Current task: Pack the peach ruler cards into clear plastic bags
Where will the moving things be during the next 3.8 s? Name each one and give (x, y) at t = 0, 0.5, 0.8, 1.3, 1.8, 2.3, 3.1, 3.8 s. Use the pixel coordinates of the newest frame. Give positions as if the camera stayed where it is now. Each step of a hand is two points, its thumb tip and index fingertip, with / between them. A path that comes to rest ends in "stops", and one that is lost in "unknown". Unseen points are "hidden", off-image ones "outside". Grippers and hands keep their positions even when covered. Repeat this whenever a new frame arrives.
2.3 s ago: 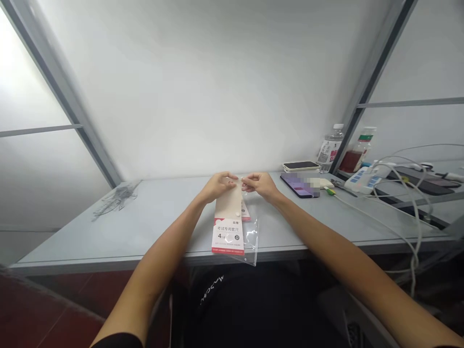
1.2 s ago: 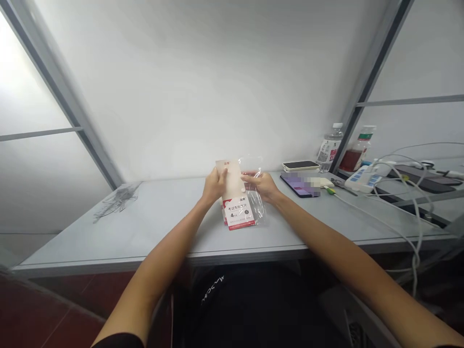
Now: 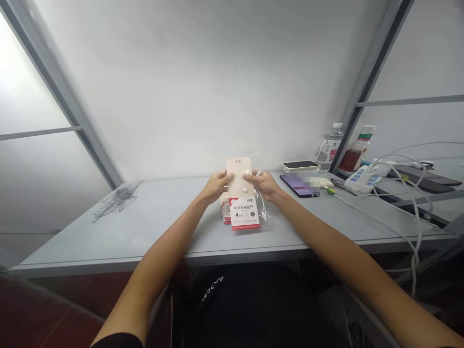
peach ruler card with red-and-white label: (242, 193) (244, 197) (241, 196) (240, 195) (242, 185) stops
clear plastic bag: (254, 192) (252, 197) (240, 193) (243, 194) (247, 187) (246, 185) stops
left hand: (235, 173)/(239, 173) (238, 181)/(234, 178) (233, 179)/(227, 183) (231, 175)/(229, 181) (231, 180)/(229, 187) (237, 174)/(233, 182) (236, 172)/(238, 181) (238, 176)/(237, 183)

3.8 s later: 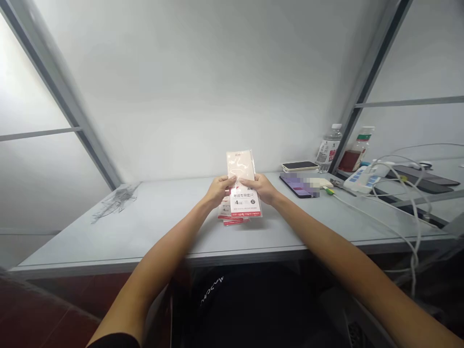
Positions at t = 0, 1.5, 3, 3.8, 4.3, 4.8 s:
peach ruler card with red-and-white label: (243, 184) (241, 185) (233, 203) (243, 195) stops
clear plastic bag: (243, 184) (241, 185) (235, 203) (243, 195) stops
left hand: (238, 177)/(237, 184) (239, 179)/(239, 185) (230, 197)/(225, 200) (235, 190)/(232, 198) (235, 195)/(231, 201) (237, 197)/(232, 202)
right hand: (242, 181)/(238, 182) (241, 180)/(237, 184) (241, 197)/(248, 201) (239, 194)/(239, 195) (240, 197)/(240, 198) (241, 199)/(241, 199)

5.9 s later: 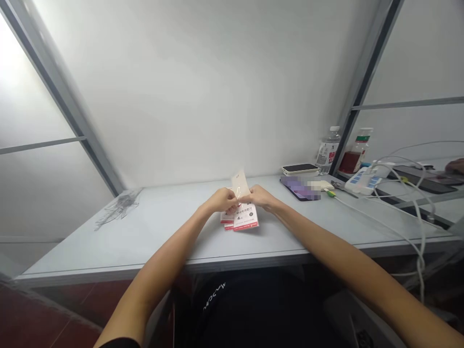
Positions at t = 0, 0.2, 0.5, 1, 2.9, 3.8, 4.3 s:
peach ruler card with red-and-white label: (244, 201) (244, 202) (245, 200) (245, 200) (244, 192) stops
clear plastic bag: (244, 201) (244, 202) (245, 200) (245, 200) (244, 192) stops
left hand: (237, 203)/(236, 208) (238, 202)/(237, 208) (239, 199)/(237, 205) (241, 199)/(239, 205) (238, 192)/(238, 198) (235, 193)/(235, 196) (233, 190)/(234, 197)
right hand: (241, 203)/(242, 204) (241, 203)/(243, 204) (242, 200)/(244, 202) (243, 200)/(245, 201) (239, 193)/(240, 194) stops

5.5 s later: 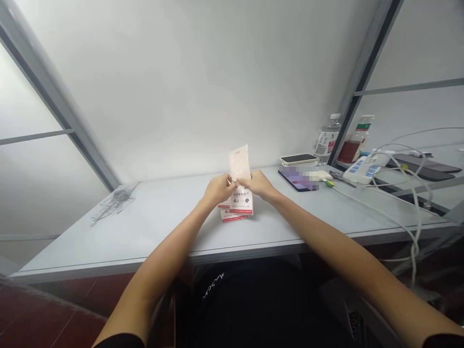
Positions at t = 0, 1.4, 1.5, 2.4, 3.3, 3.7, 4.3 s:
peach ruler card with red-and-white label: (241, 181) (242, 180) (242, 180) (200, 200) (197, 198) stops
peach ruler card with red-and-white label: hidden hidden hidden (232, 192) (232, 191) (232, 192) (241, 170)
clear plastic bag: (241, 181) (242, 179) (241, 179) (266, 190) (262, 191) (248, 196) (243, 172)
left hand: (236, 183)/(233, 186) (228, 175)/(229, 176) (231, 175)/(228, 178) (194, 197)/(190, 197) (229, 194)/(221, 198) (230, 193)/(222, 196) (230, 171)/(228, 172)
right hand: (238, 181)/(239, 185) (238, 176)/(237, 176) (238, 176)/(237, 176) (261, 188)/(266, 183) (246, 179)/(245, 182) (239, 190)/(240, 194) (238, 172)/(235, 176)

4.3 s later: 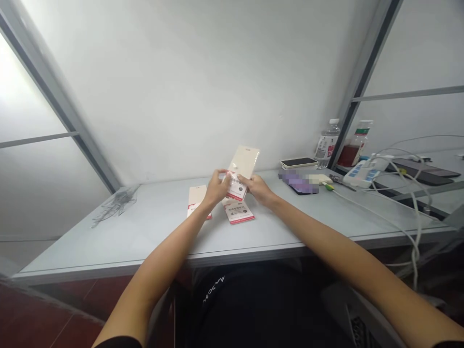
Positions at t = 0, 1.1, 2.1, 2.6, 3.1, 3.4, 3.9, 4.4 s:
peach ruler card with red-and-white label: (241, 173) (240, 185) (242, 193) (241, 192) (240, 188) (240, 183) (236, 178) (206, 196)
clear plastic bag: (242, 175) (241, 185) (242, 193) (241, 192) (240, 188) (240, 183) (242, 181) (259, 195)
left hand: (230, 175)/(228, 175) (233, 186)/(232, 190) (232, 201)/(232, 204) (234, 195)/(232, 201) (231, 188)/(231, 195) (226, 182)/(226, 175) (228, 174)/(224, 181) (204, 193)/(200, 193)
right hand: (237, 176)/(235, 179) (239, 185)/(241, 190) (242, 198)/(241, 198) unknown

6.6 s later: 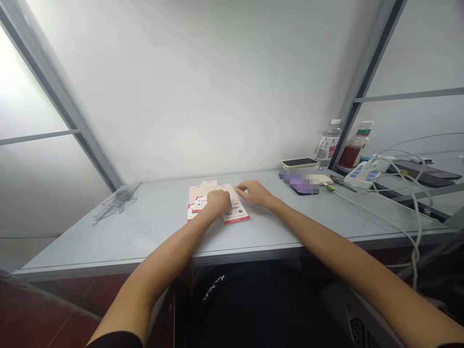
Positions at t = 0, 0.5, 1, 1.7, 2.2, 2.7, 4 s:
peach ruler card with red-and-white label: (233, 203) (234, 187) (241, 187) (240, 190) (239, 190) (239, 190) (236, 180)
clear plastic bag: hidden (234, 186) (242, 184) (241, 188) (241, 188) (241, 188) (251, 178)
left hand: (226, 204)/(225, 203) (229, 182)/(228, 187) (234, 184)/(232, 188) (231, 193)/(233, 196) (232, 192)/(232, 197) (233, 190)/(233, 194) (228, 170)/(225, 179)

